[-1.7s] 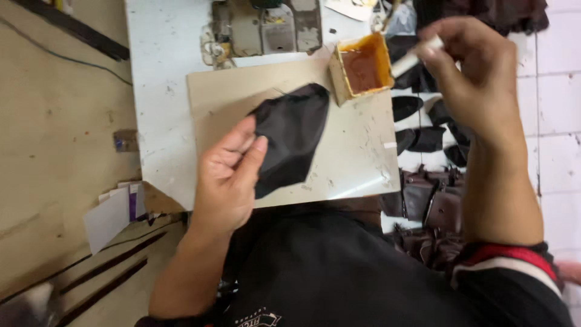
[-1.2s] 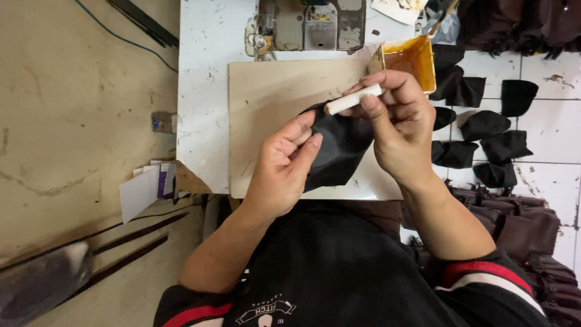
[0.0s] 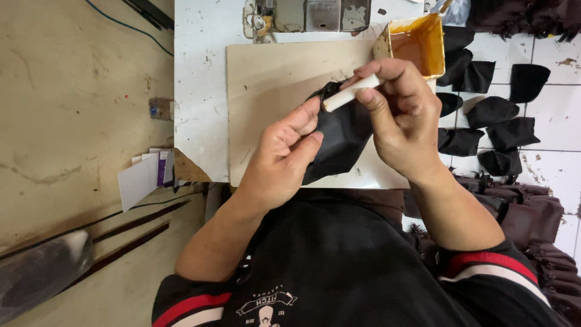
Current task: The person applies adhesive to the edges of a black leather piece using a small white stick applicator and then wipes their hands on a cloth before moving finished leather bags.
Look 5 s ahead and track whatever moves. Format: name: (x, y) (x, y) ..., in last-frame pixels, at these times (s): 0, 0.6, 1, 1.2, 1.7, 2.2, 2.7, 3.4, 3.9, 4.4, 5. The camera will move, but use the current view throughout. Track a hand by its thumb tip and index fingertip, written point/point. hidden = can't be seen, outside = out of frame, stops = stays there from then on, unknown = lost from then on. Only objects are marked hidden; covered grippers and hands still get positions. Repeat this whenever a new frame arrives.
black leather pouch piece: (341, 134) (337, 131) (334, 132) (331, 127) (329, 122) (321, 104) (314, 105) (306, 103) (301, 106) (317, 115) (309, 117)
white stick applicator: (351, 93) (346, 103) (343, 113) (341, 107) (338, 107) (333, 109) (329, 108) (324, 111) (328, 101) (457, 30) (419, 43)
left hand: (321, 134)/(321, 97) (278, 101)/(314, 93) (273, 98)/(312, 94) (275, 100)/(314, 90) (272, 95)/(318, 84) (270, 92)/(291, 121) (264, 103)/(299, 103) (255, 87)/(275, 117) (317, 152)/(309, 127) (308, 152)/(303, 122) (302, 150)/(297, 113)
right hand: (363, 89)/(364, 74) (356, 98)/(355, 86) (353, 109)/(351, 96) (351, 102)/(348, 92) (347, 102)/(344, 90) (341, 106)/(338, 95) (336, 106)/(334, 96) (332, 109)/(328, 98) (337, 99)/(334, 90) (473, 21)/(474, 18) (423, 35)/(414, 51)

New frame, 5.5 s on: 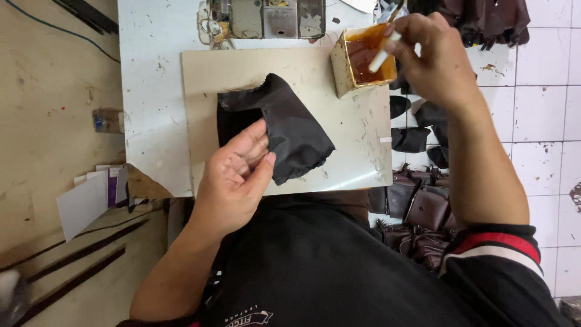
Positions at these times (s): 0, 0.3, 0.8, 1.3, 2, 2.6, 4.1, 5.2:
black leather pouch piece: (277, 127) (281, 125) (293, 130) (294, 132) (289, 128) (281, 115) (270, 118) (269, 121)
white stick applicator: (384, 53) (375, 86) (307, 93) (308, 106) (309, 130) (304, 136) (299, 130) (301, 139)
left hand: (272, 160)/(264, 122) (283, 160)/(273, 119) (290, 163)/(284, 122) (292, 160)/(282, 119) (289, 157)/(282, 113) (268, 128)/(275, 103) (269, 154)/(277, 152) (279, 157)/(277, 166)
right hand: (387, 43)/(390, 34) (378, 77)/(376, 66) (313, 83)/(309, 72) (314, 98)/(311, 86) (317, 126)/(315, 114) (310, 133)/(306, 122) (304, 127)/(301, 111) (302, 139)/(303, 127)

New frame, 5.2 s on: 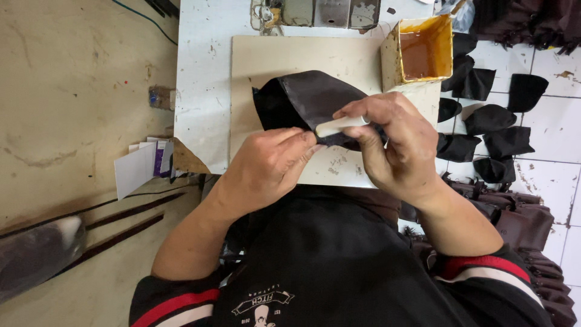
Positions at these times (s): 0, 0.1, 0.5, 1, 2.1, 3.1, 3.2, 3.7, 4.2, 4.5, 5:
black leather pouch piece: (310, 104) (311, 105) (312, 107) (317, 106) (308, 159) (324, 127) (332, 128) (341, 135) stops
white stick applicator: (341, 125) (341, 122) (355, 131) (346, 144) (444, 56) (433, 89) (424, 106) (353, 88) stops
left hand: (317, 142)/(312, 151) (315, 144)/(317, 149) (313, 146)/(310, 150) (312, 145)/(307, 155) (284, 121)/(287, 129) (300, 118)/(295, 102) (307, 117)/(302, 102) (321, 122)/(320, 106) (322, 125)/(322, 100) (321, 127)/(322, 92) (321, 129)/(323, 89)
right hand: (343, 125)/(345, 113) (341, 122)/(343, 110) (364, 128)/(365, 116) (355, 145)/(352, 132) (459, 52)/(452, 46) (439, 76)/(437, 71) (437, 100)/(437, 86) (365, 88)/(368, 77) (365, 86)/(366, 76) (360, 88)/(362, 78) (363, 87)/(361, 79)

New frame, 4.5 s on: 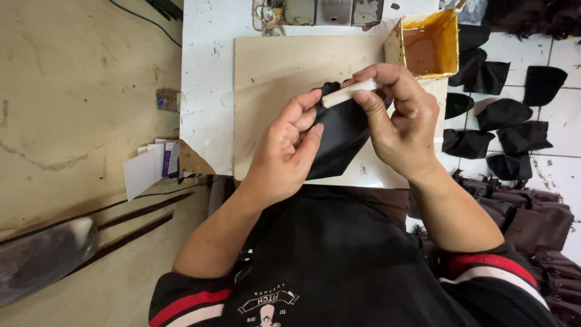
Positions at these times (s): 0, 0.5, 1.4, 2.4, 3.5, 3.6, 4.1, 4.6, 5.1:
black leather pouch piece: (340, 134) (341, 133) (336, 127) (336, 128) (321, 120) (324, 117) (324, 117) (329, 121) (330, 122)
white stick applicator: (350, 93) (352, 90) (349, 96) (351, 81) (440, 41) (437, 38) (442, 68) (353, 69) (347, 76)
left hand: (321, 128)/(323, 92) (322, 130)/(324, 89) (320, 132)/(321, 82) (318, 134)/(319, 85) (299, 114)/(300, 89) (306, 120)/(303, 89) (313, 127)/(316, 92) (314, 135)/(317, 97) (317, 135)/(320, 96)
right hand: (360, 88)/(361, 78) (363, 87)/(361, 79) (358, 95)/(353, 87) (360, 79)/(360, 73) (449, 34)/(445, 30) (445, 31)/(437, 37) (446, 53)/(452, 60) (360, 59)/(357, 52) (352, 64)/(349, 57)

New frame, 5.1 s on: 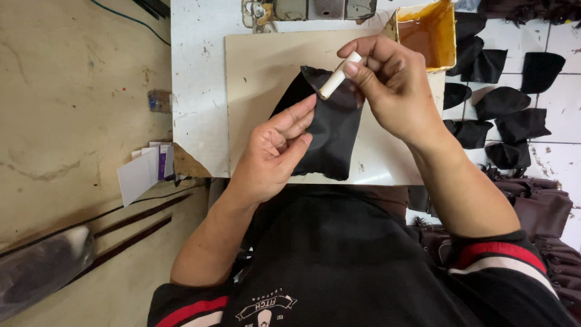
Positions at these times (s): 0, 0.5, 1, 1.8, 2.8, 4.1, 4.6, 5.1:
black leather pouch piece: (325, 124) (324, 123) (322, 124) (323, 119) (320, 122) (324, 120) (312, 110) (306, 102)
white stick applicator: (340, 75) (340, 89) (336, 101) (336, 103) (431, 31) (335, 86) (329, 116) (326, 110)
left hand: (312, 138)/(314, 97) (311, 136)/(312, 93) (309, 137)/(308, 89) (314, 142)/(311, 101) (296, 132)/(297, 108) (306, 130)/(307, 96) (286, 109)/(291, 121) (280, 114)/(298, 88)
right hand: (346, 63)/(341, 55) (344, 83)/(345, 71) (341, 97)/(342, 86) (341, 100)/(342, 89) (440, 25)/(436, 22) (339, 81)/(344, 76) (334, 115)/(333, 100) (331, 107)/(331, 98)

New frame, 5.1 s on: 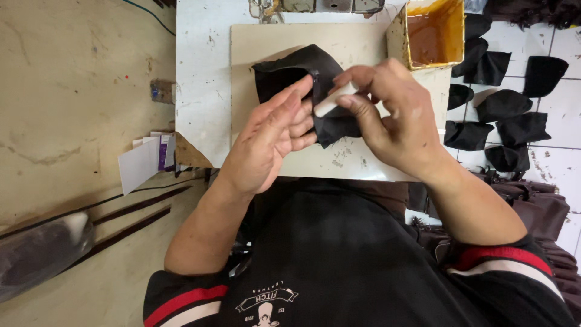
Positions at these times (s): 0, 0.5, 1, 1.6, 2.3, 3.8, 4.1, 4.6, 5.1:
black leather pouch piece: (316, 91) (312, 83) (306, 77) (315, 77) (316, 81) (287, 146) (241, 153) (334, 140) outside
white stick applicator: (336, 99) (336, 116) (340, 100) (351, 98) (346, 110) (350, 34) (339, 14) (347, 23) (347, 23)
left hand: (291, 100)/(307, 78) (290, 106)/(305, 75) (312, 128)/(311, 101) (314, 121)/(320, 113) (322, 129)/(323, 121) (237, 157)/(230, 146) (192, 159)/(184, 154) (288, 177)/(278, 164) (273, 121)/(268, 99)
right hand: (341, 97)/(342, 87) (338, 117)/(339, 103) (348, 97)/(347, 88) (363, 95)/(363, 83) (354, 102)/(353, 91) (363, 45)/(363, 39) (337, 54)/(328, 29) (398, 135)/(395, 150) outside

